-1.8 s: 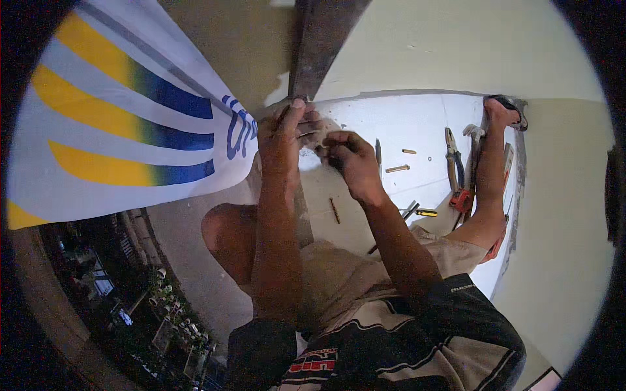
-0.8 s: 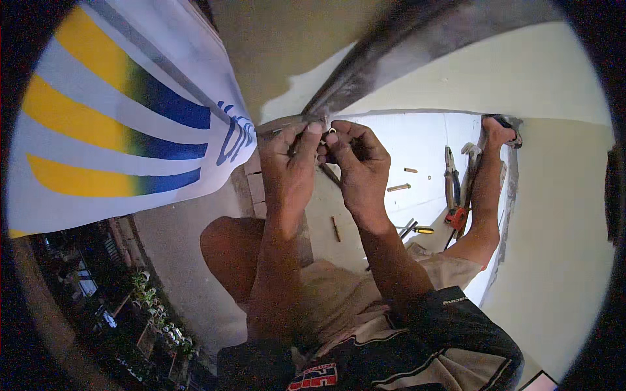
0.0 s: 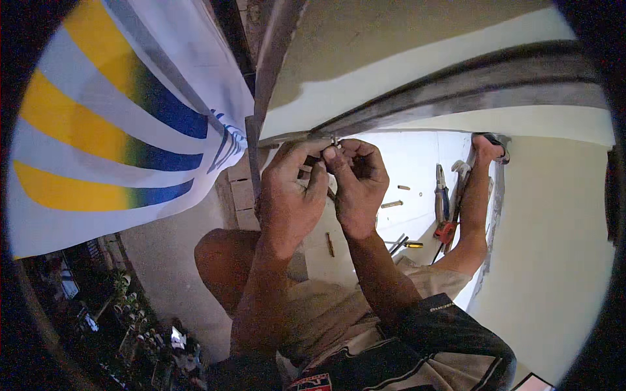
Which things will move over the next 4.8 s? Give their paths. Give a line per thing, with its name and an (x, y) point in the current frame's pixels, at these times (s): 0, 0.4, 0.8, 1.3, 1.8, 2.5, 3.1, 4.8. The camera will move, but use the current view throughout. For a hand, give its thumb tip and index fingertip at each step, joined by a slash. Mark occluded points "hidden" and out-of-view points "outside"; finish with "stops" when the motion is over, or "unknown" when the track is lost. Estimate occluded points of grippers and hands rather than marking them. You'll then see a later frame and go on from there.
left hand: (321, 164)/(324, 148) (320, 160)/(325, 144) (319, 162)/(321, 146) (321, 164)/(323, 146) (320, 165)/(321, 147) (327, 158)/(325, 146) (330, 149)/(325, 142) (333, 151)/(327, 143)
right hand: (331, 151)/(342, 145) (331, 149)/(342, 145) (334, 146)/(341, 145) (336, 148)/(340, 147) (336, 148)/(340, 151) (343, 147)/(334, 151) (349, 144)/(331, 144) (351, 144)/(338, 146)

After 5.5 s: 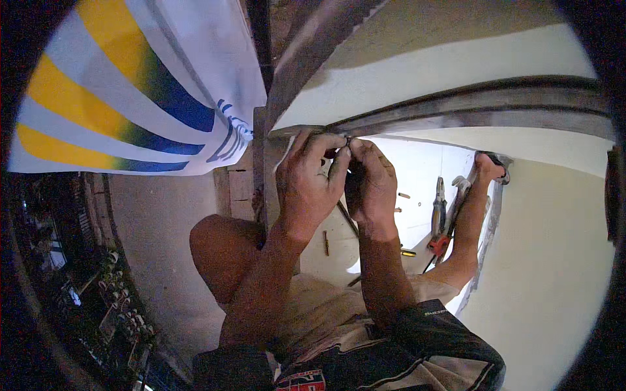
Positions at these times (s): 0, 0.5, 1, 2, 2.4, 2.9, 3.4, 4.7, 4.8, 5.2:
left hand: (344, 151)/(339, 144) (346, 152)/(340, 145) (344, 152)/(340, 144) (346, 152)/(339, 144) (345, 152)/(340, 142) (346, 153)/(340, 147) (345, 154)/(340, 147) (332, 143)/(332, 142) stops
right hand: (361, 142)/(351, 146) (364, 144)/(353, 147) (361, 142)/(353, 148) (367, 144)/(353, 147) (361, 144)/(350, 147) (364, 145)/(352, 147) (356, 145)/(351, 149) (363, 142)/(341, 148) (358, 142)/(339, 149) (348, 143)/(340, 151)

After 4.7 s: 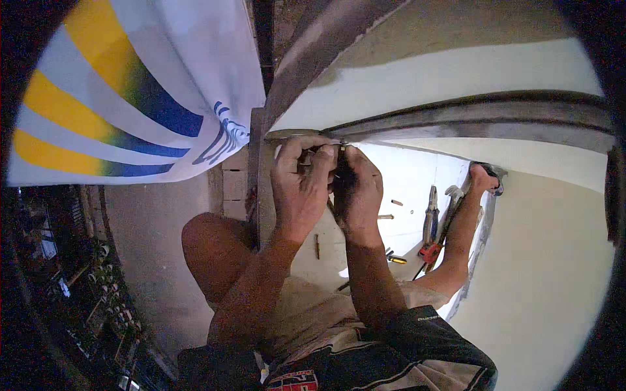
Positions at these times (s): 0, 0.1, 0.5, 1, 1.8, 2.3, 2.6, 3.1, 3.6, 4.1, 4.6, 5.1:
left hand: (327, 148)/(327, 147) (328, 148)/(327, 146) (328, 151)/(328, 146) (330, 157)/(331, 151) (340, 151)/(340, 152) (338, 151)/(340, 152) (337, 150)/(340, 153) (338, 151)/(339, 153) (337, 150)/(340, 152) (343, 151)/(341, 152) (335, 149)/(338, 152) (337, 149)/(339, 153)
right hand: (358, 148)/(336, 153) (353, 148)/(334, 154) (343, 148)/(335, 156) (343, 154)/(344, 155) (351, 160)/(351, 152) (351, 158)/(351, 150) (349, 157)/(349, 150) (347, 157)/(344, 153) (350, 157)/(354, 150) (350, 159)/(352, 153) (348, 158)/(346, 157) (350, 154)/(348, 160)

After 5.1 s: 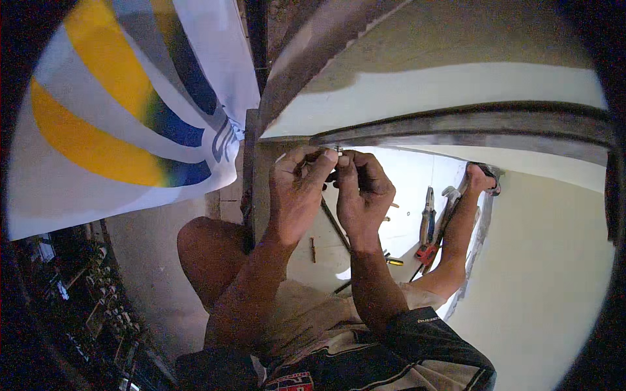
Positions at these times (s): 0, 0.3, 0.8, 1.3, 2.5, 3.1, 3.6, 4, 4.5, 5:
left hand: (331, 153)/(333, 157) (332, 154)/(331, 159) (332, 160)/(330, 160) (331, 161)/(328, 156) (333, 160)/(329, 153) (332, 158)/(328, 151) (332, 157)/(331, 151) (336, 157)/(333, 151) (328, 148)/(323, 151) (331, 146)/(321, 149)
right hand: (344, 158)/(343, 164) (347, 156)/(339, 164) (352, 155)/(340, 160) (352, 155)/(340, 161) (351, 152)/(340, 158) (353, 154)/(341, 162) (352, 156)/(340, 164) (357, 156)/(338, 157) (356, 152)/(339, 156) (351, 149)/(335, 164)

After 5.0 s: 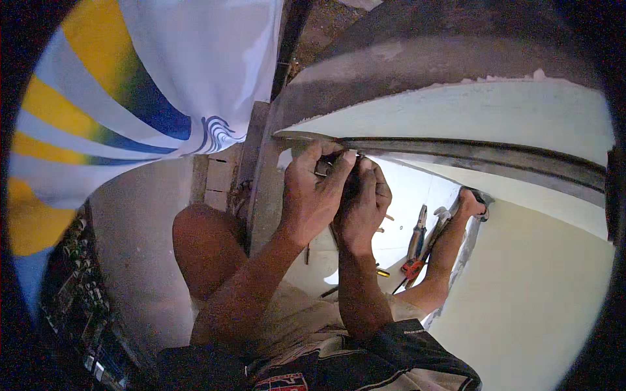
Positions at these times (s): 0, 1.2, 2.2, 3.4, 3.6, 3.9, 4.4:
left hand: (351, 155)/(340, 156) (351, 170)/(346, 160) stops
right hand: (368, 161)/(351, 172) (371, 165)/(348, 159) (370, 162)/(358, 164) (368, 163)/(357, 162) (363, 165)/(349, 158) (366, 167)/(351, 161) (367, 168)/(354, 160)

